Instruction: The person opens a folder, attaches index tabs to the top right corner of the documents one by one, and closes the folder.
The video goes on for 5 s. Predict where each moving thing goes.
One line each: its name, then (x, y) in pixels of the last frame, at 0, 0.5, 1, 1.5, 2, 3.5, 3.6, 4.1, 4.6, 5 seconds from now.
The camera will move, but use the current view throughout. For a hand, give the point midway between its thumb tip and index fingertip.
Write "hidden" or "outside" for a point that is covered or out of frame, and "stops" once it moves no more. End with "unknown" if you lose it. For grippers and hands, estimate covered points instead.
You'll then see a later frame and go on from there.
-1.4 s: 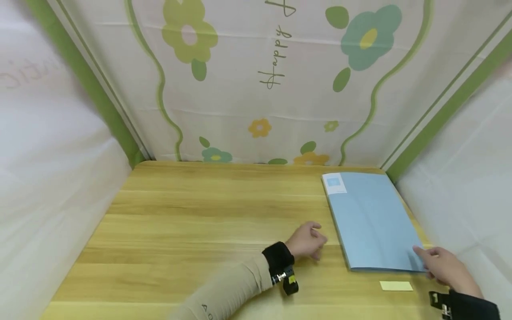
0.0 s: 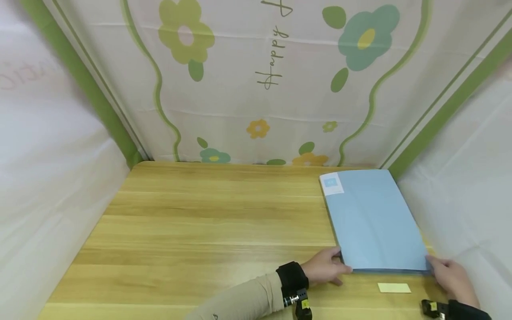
light blue folder with documents: (370, 220) (373, 218) (377, 215) (369, 212) (355, 215) (314, 217) (309, 217) (293, 221) stops
left hand: (350, 263) (348, 261) (346, 260) (345, 262) (294, 216) (203, 183) (204, 182) (219, 182) (220, 184) (225, 182)

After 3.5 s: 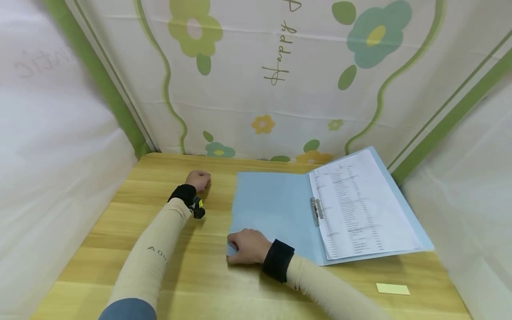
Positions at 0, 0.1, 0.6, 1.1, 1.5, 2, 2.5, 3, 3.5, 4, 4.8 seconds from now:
light blue folder with documents: (316, 214) (311, 214) (296, 217) (295, 219) (294, 219) (293, 220) (293, 221) (289, 221) (266, 221) (264, 220) (261, 216)
left hand: (207, 177) (209, 176) (224, 176) (225, 178) (229, 176) (253, 192) (259, 223) unknown
right hand: (231, 257) (225, 258) (203, 270) (223, 256) (261, 226) (296, 216) (297, 223) (292, 223) (269, 223) (274, 220) (343, 230)

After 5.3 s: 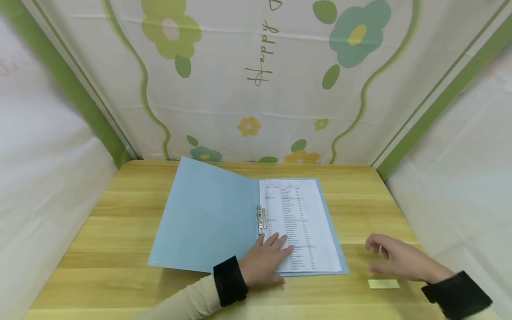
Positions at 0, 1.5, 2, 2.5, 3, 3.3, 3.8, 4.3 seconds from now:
pad of yellow index tabs: (383, 284) (381, 284) (375, 277) (361, 264) (330, 252) (311, 245) (300, 242) (294, 234)
left hand: (290, 268) (286, 268) (286, 267) (288, 263) (290, 252) (294, 244) (288, 239) (283, 233)
right hand: (369, 261) (389, 289) (383, 285) (366, 270) (336, 257) (314, 249) (300, 243) (301, 234)

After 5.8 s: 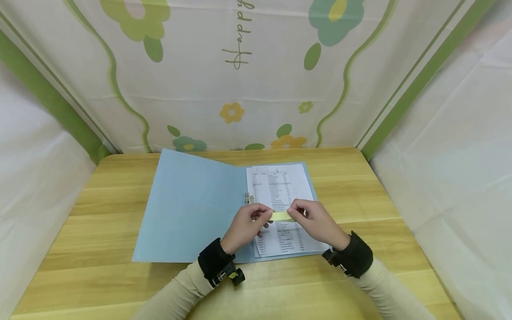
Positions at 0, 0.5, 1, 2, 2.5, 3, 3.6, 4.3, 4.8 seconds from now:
pad of yellow index tabs: (279, 216) (276, 220) (270, 221) (274, 218) (274, 219) (276, 220) (279, 220) (277, 220) (278, 224)
single yellow index tab: hidden (274, 213) (270, 215) (288, 212) (288, 213) (295, 213) (302, 213) (310, 205) (311, 207)
left hand: (274, 216) (270, 215) (280, 225) (271, 222) (271, 223) (270, 223) (272, 225) (270, 225) (273, 231)
right hand: (289, 216) (282, 217) (278, 220) (294, 214) (295, 214) (306, 212) (317, 211) (324, 205) (324, 207)

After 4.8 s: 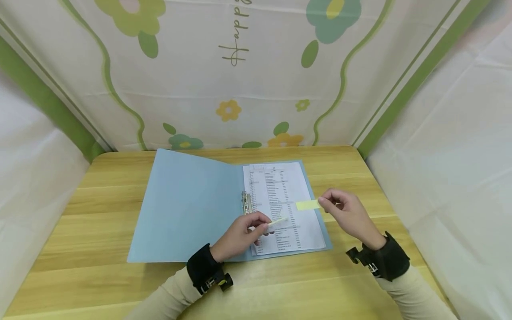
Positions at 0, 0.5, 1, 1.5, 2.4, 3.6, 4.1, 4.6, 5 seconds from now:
pad of yellow index tabs: (275, 222) (281, 250) (278, 266) (277, 272) stops
single yellow index tab: (309, 204) (309, 206) (307, 207) (303, 211) (307, 186) (303, 166) stops
left hand: (271, 229) (277, 256) (279, 272) (272, 275) (274, 196) (292, 179) (298, 180) stops
right hand: (321, 205) (321, 205) (319, 207) (314, 211) (319, 185) (312, 164) stops

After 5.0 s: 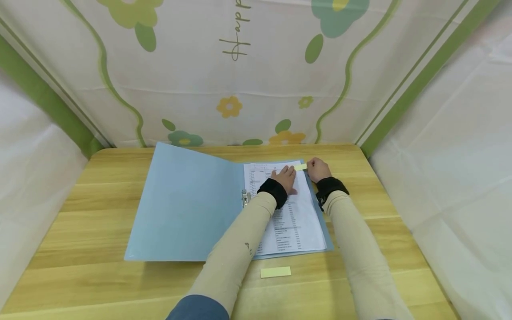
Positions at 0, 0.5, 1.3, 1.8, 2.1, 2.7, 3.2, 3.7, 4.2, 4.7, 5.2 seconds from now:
right hand: (311, 164) (311, 165) (310, 168) (310, 166) (301, 168) (301, 170) (306, 170) (301, 169) (306, 168) (301, 170) (309, 171)

